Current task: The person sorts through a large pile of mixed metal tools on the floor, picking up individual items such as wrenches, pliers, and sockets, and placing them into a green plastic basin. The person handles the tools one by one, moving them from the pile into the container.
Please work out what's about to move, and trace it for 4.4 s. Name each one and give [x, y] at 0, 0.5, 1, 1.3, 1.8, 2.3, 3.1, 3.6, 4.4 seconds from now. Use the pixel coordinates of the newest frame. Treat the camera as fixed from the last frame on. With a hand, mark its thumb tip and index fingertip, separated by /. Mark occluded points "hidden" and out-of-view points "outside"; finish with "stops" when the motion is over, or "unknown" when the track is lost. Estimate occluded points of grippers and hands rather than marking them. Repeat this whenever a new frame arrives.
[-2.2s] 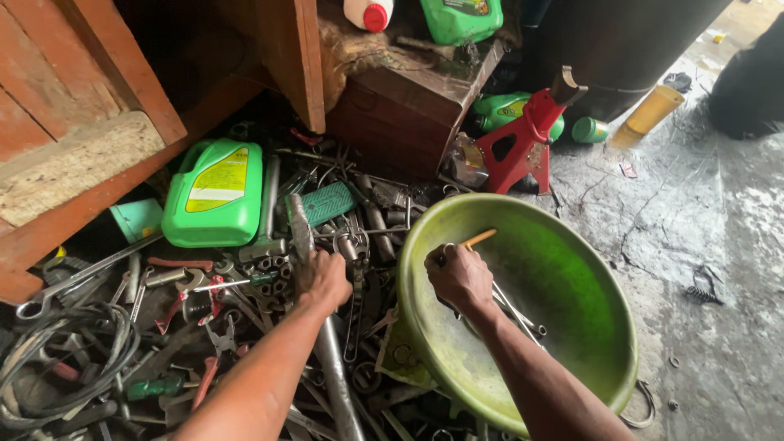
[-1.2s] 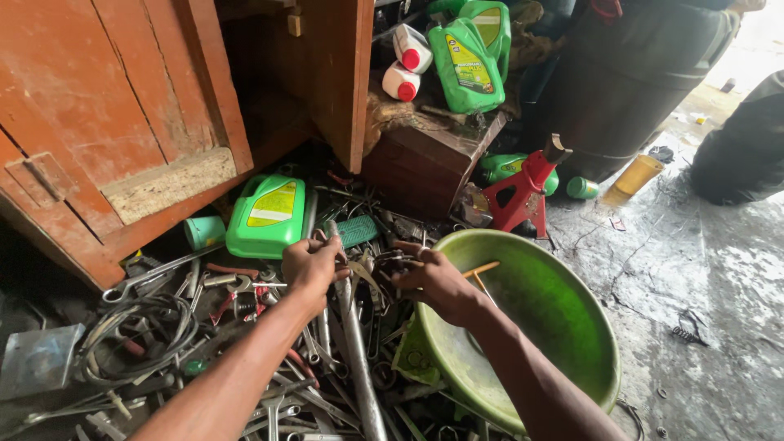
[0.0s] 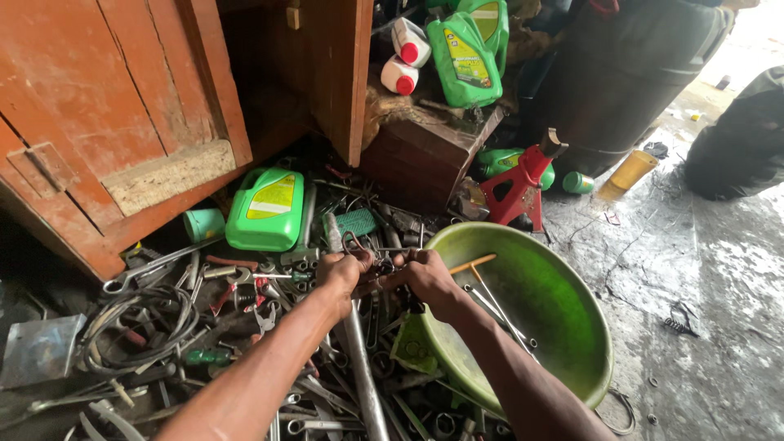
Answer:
tangled black bunch of metal parts: [390, 272] [391, 274] [389, 276] [431, 290] [388, 282] [389, 288] [405, 283] [392, 322] [411, 268]
metal scissors: [360, 254] [354, 249] [350, 244] [301, 228] [359, 243] [368, 250] [347, 236] [354, 240] [381, 258]
left hand: [367, 262]/[373, 258] [357, 249]/[359, 245] [350, 245]/[353, 241] [292, 226]/[292, 225] [360, 246]/[357, 243] [368, 252]/[365, 249] [336, 229]/[335, 225] [344, 236]/[345, 236] [396, 275]/[388, 290]
right hand: [387, 278]/[392, 278] [386, 278]/[395, 270] [387, 276]/[394, 266] [427, 271]/[428, 268] [384, 259]/[374, 260] [378, 260]/[370, 273] [408, 270]/[404, 271] [386, 308]/[384, 299] [404, 274]/[402, 261]

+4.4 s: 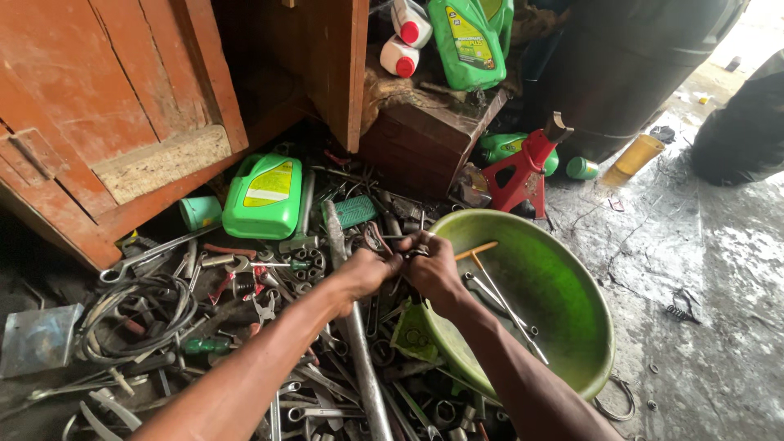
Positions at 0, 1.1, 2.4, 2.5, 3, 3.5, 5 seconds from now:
tangled black bunch of metal parts: [409, 255] [401, 279] [394, 281] [391, 272] [395, 262] [426, 257] [454, 224]
metal scissors: [379, 245] hidden [360, 302] [357, 297] [362, 287] [370, 286] [394, 253]
left hand: [394, 262]/[386, 277] [381, 304]/[390, 289] [384, 290]/[386, 301] [384, 292]/[388, 305] [378, 281]/[375, 306] [382, 280]/[363, 300] [398, 258]/[377, 272]
right hand: [402, 261]/[399, 248] [394, 279]/[393, 275] [393, 278]/[382, 261] [407, 273]/[395, 259] [415, 260]/[401, 251] [436, 260]/[426, 246] [479, 235]/[468, 221]

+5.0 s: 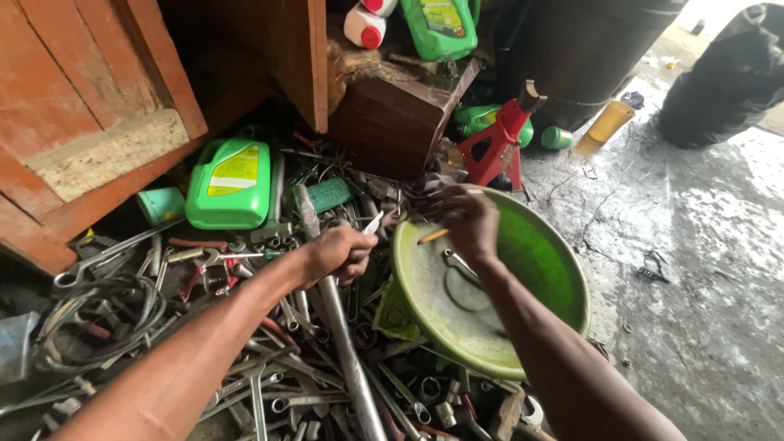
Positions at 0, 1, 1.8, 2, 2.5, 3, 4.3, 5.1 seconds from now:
tangled black bunch of metal parts: [426, 200] [441, 232] [421, 231] [428, 233] [338, 242] [340, 260] [354, 273] [361, 273]
metal scissors: [365, 233] [357, 276] hidden hidden hidden hidden hidden hidden
small open-end wrench: hidden hidden hidden hidden [315, 230] [305, 252] [327, 245] [302, 241]
left hand: [369, 238]/[348, 254] [365, 286]/[358, 274] [376, 279]/[387, 276] [372, 254]/[368, 258] [325, 232]/[323, 237] [302, 244]/[305, 249] [327, 274]/[330, 263] [308, 242]/[313, 240]
right hand: [452, 210]/[440, 195] [461, 219]/[454, 208] [443, 224]/[433, 215] [447, 224]/[439, 214] [335, 250]/[328, 225] [328, 267]/[345, 262] [343, 261]/[345, 261] [366, 251]/[361, 251]

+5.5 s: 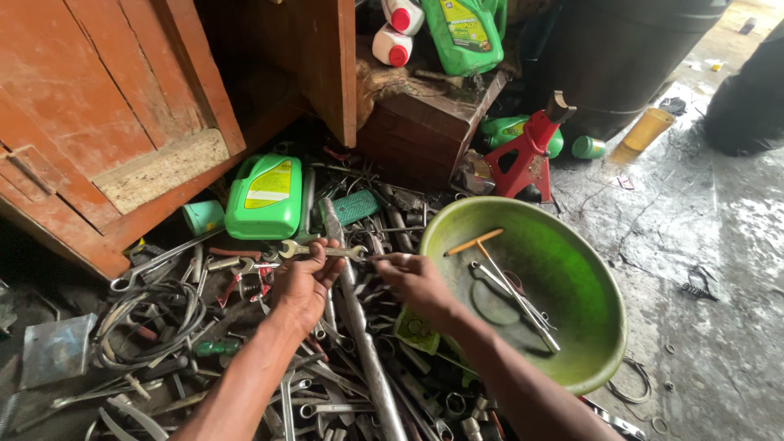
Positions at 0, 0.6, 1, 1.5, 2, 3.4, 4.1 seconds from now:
tangled black bunch of metal parts: [387, 284] [388, 301] [381, 257] [388, 289] [401, 279] [423, 272] [455, 247]
small open-end wrench: [323, 251] [315, 267] [339, 272] [369, 282] [383, 288] [407, 279] [513, 309]
left hand: [323, 250]/[324, 245] [313, 262]/[318, 260] [348, 273]/[351, 288] [361, 290]/[367, 301] [381, 290]/[379, 305] [409, 260]/[411, 257] [320, 277]/[338, 275]
right hand: [384, 263]/[374, 259] [382, 290]/[377, 285] [391, 248]/[389, 237] [400, 282]/[398, 276] [409, 262]/[402, 266] [412, 245]/[407, 267] [455, 249]/[452, 233]

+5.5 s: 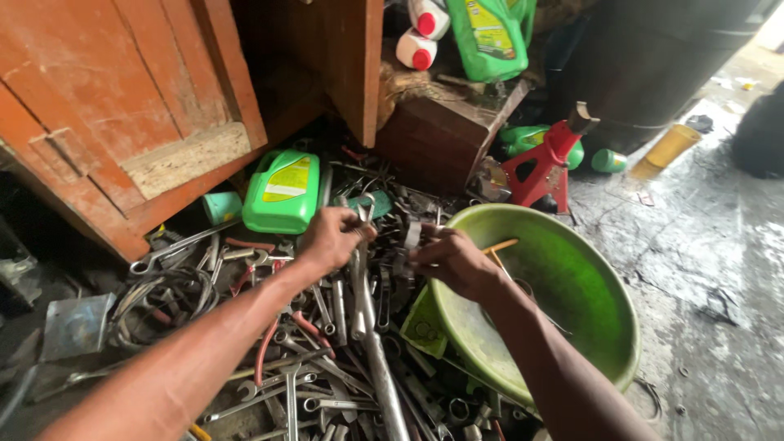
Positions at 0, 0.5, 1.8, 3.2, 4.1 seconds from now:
tangled black bunch of metal parts: [402, 255] [400, 228] [356, 279] [385, 262] [413, 310]
long ring spanner: [361, 263] [410, 254] [355, 231] [375, 240] [360, 261]
left hand: [370, 231]/[366, 231] [380, 215]/[387, 247] [344, 246]/[379, 265] [367, 223]/[387, 240] [329, 225]/[347, 233]
right hand: [420, 255]/[410, 228] [414, 210]/[406, 227] [356, 256]/[363, 262] [383, 251]/[409, 281] [403, 291]/[407, 292]

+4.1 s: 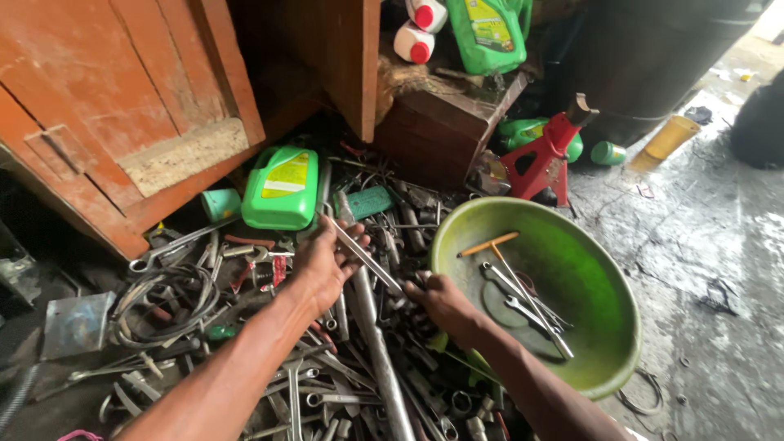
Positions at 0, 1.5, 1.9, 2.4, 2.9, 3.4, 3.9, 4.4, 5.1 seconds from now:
tangled black bunch of metal parts: [416, 306] [370, 285] [434, 248] [402, 265] [418, 260] [403, 265] [365, 304] [374, 302] [445, 259]
long ring spanner: [364, 257] [318, 254] [324, 257] [320, 252] [311, 248] [299, 232] [333, 225] [335, 222] hidden
left hand: [333, 220]/[351, 228] [361, 252]/[358, 255] [357, 245]/[342, 247] [353, 244]/[338, 242] [339, 228]/[329, 232] [337, 218]/[322, 225] [363, 251]/[357, 246] [375, 231]/[352, 242] [378, 259]/[357, 285]
right hand: [406, 287]/[411, 288] [375, 308]/[388, 304] [425, 252]/[427, 267] [396, 263]/[398, 269] [409, 267]/[413, 266] [388, 264]/[392, 272] [373, 318]/[366, 317] [365, 320]/[361, 320] [458, 240]/[452, 247]

